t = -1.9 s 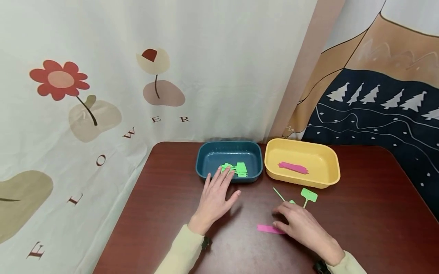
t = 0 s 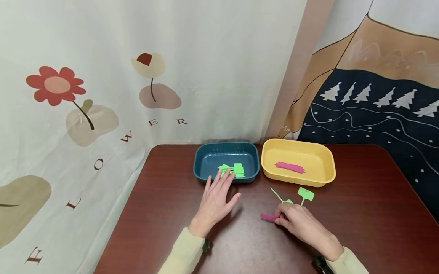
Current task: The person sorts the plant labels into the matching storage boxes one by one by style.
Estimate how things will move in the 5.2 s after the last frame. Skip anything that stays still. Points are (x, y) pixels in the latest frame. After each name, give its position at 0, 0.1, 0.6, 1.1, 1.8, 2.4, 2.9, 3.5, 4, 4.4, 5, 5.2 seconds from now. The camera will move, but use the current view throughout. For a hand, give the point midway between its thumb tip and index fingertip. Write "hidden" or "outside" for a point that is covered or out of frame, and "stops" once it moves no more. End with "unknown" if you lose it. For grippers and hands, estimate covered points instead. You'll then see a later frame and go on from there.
pink straight plant label: (271, 218) (272, 215) (283, 197) (291, 182) (292, 168) (289, 164) (286, 165) (286, 166) (287, 169) hidden hidden hidden
left hand: (231, 184) (233, 185) (244, 186) (255, 185) (265, 182) unknown
right hand: (270, 221) (272, 218) (284, 199) (291, 185) (295, 170) (287, 163) (285, 163) (283, 165) (288, 162) (297, 164) (303, 176) (304, 178)

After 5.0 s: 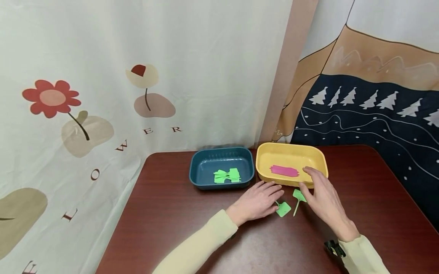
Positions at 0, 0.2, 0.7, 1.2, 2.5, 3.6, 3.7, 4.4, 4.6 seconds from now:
green T-shaped plant label: (281, 207) (281, 207) (281, 206) (279, 208) (271, 210) (231, 182) (230, 179) (232, 167) (232, 167)
left hand: (275, 200) (274, 199) (265, 199) (264, 198) (251, 205) (212, 186) (211, 183) (214, 169) (217, 168)
right hand: (297, 178) (298, 180) (299, 181) (299, 182) (291, 184) (245, 191) (244, 192) stops

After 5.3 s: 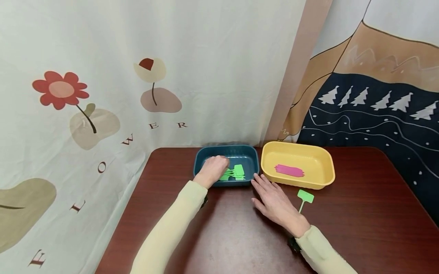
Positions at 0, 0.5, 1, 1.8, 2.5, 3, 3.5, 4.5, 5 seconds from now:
green T-shaped plant label: (305, 199) (305, 199) (305, 199) (305, 199) (304, 198) (305, 198) (307, 202) (283, 198) (254, 181)
left hand: (219, 168) (230, 168) (252, 179) (297, 208) (292, 208) (287, 203) (291, 205) (260, 200) (233, 186)
right hand: (247, 191) (263, 185) (293, 182) (316, 176) (318, 178) (317, 178) (317, 178) (317, 179) (309, 178)

